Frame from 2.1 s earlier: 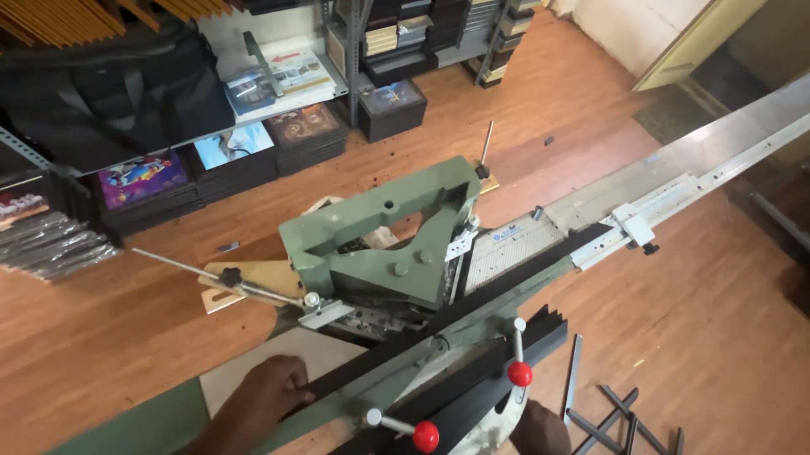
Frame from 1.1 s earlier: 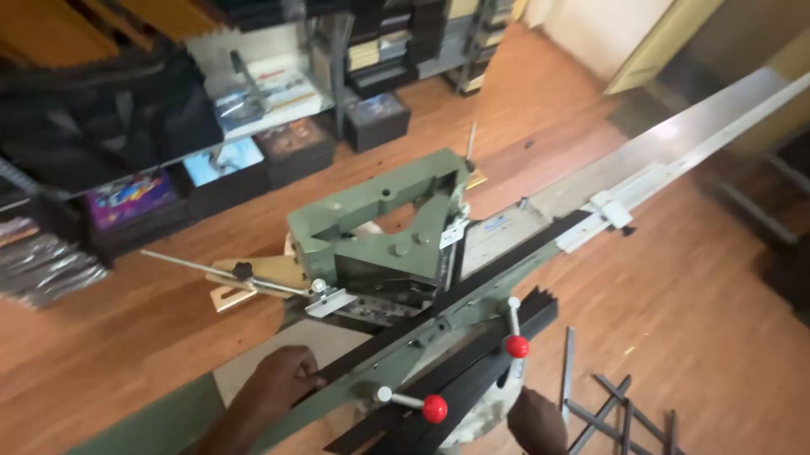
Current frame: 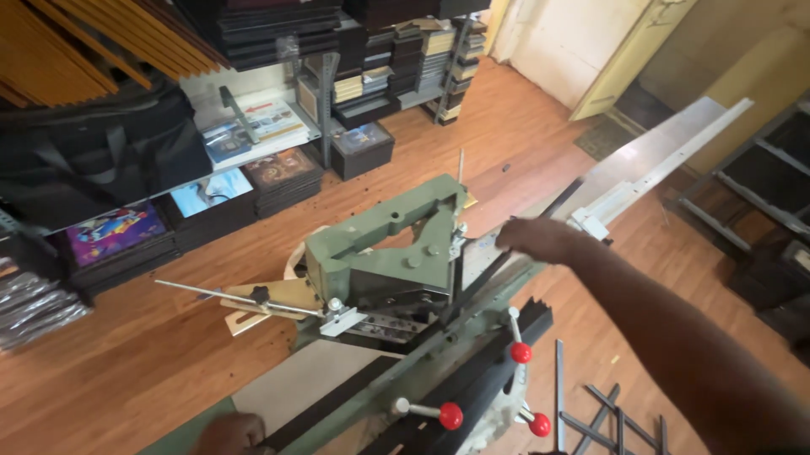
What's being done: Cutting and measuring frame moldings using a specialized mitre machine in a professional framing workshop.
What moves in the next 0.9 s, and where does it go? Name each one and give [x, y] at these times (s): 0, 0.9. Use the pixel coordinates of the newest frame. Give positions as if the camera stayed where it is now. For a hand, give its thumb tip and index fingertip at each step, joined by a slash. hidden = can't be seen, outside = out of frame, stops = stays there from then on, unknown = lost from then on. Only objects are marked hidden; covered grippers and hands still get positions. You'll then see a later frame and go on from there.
long black molding strip: [323, 406] [308, 432]
left hand: [267, 454]/[253, 439] outside/[440, 418]
right hand: [521, 250]/[504, 247] [506, 410]/[520, 413]

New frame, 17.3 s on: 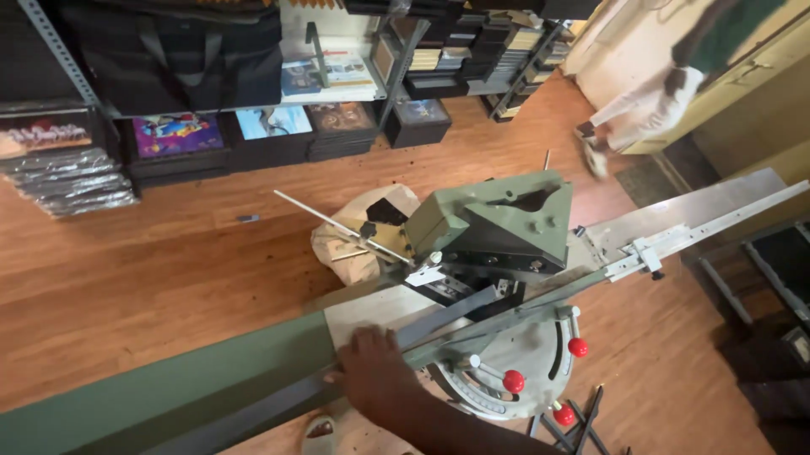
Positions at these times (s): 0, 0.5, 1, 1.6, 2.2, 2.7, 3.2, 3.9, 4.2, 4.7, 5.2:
long grey molding strip: [297, 396] [269, 401] [267, 394] [278, 397] [356, 350] [363, 354] [368, 357] [359, 365] stops
red-knobbed feed lever: [563, 413] [563, 413] [563, 413] [563, 413] [563, 402] [573, 400] [582, 398] [581, 391] hidden hidden hidden
green mitre cutter head: [500, 225] [500, 225] [500, 225] [500, 225] [500, 225] [497, 232] [495, 237] [490, 245] [485, 233] [487, 240] [490, 247]
right hand: [330, 380]/[341, 359] [334, 378]/[364, 355] [335, 375]/[372, 349] [394, 412]/[389, 381] [529, 409]/[533, 374] unknown

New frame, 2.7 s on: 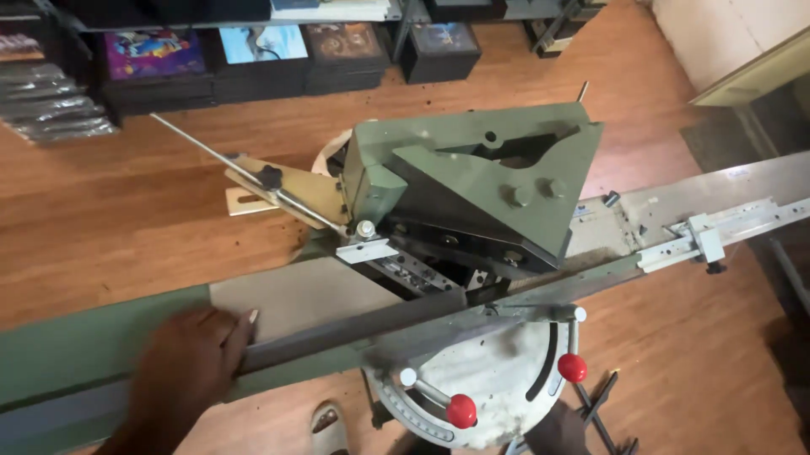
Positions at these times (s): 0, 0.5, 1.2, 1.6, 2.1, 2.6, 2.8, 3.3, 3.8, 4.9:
long grey molding strip: [247, 358] [260, 359] [245, 370] [252, 359] [251, 358] [255, 362] [257, 367] [253, 362] [252, 366] [270, 359]
red-knobbed feed lever: [557, 419] [573, 410] [570, 408] hidden hidden hidden [580, 367] [570, 398] [579, 369] [576, 367]
green mitre cutter head: [476, 198] [483, 205] [466, 218] [465, 199] [468, 209] [471, 219] [472, 223] [463, 213] [470, 228] [462, 219]
left hand: [251, 320]/[232, 335] [247, 330]/[230, 337] [245, 328]/[223, 345] [246, 328]/[227, 342] [241, 338]/[232, 340] [250, 332]/[233, 340] [234, 344]/[235, 334] [246, 330]/[223, 347] [225, 352]/[237, 329] [250, 362]/[270, 344]

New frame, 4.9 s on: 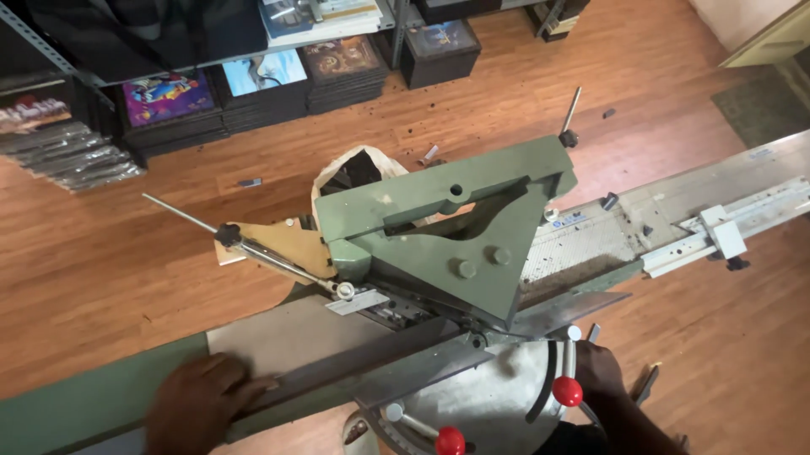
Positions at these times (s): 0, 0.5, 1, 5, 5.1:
long grey molding strip: [272, 391] [274, 384] [275, 384] [430, 321] [423, 329]
green mitre cutter head: [456, 231] [458, 225] [466, 231] [422, 209] [426, 213]
left hand: [253, 395]/[271, 376] [258, 392]/[275, 378] [277, 382]/[253, 375] [356, 395]/[353, 394] [351, 368]/[349, 370]
right hand: [564, 367]/[570, 355] [566, 367]/[570, 353] [570, 367]/[572, 353] [552, 354]/[558, 346] [554, 354]/[559, 347]

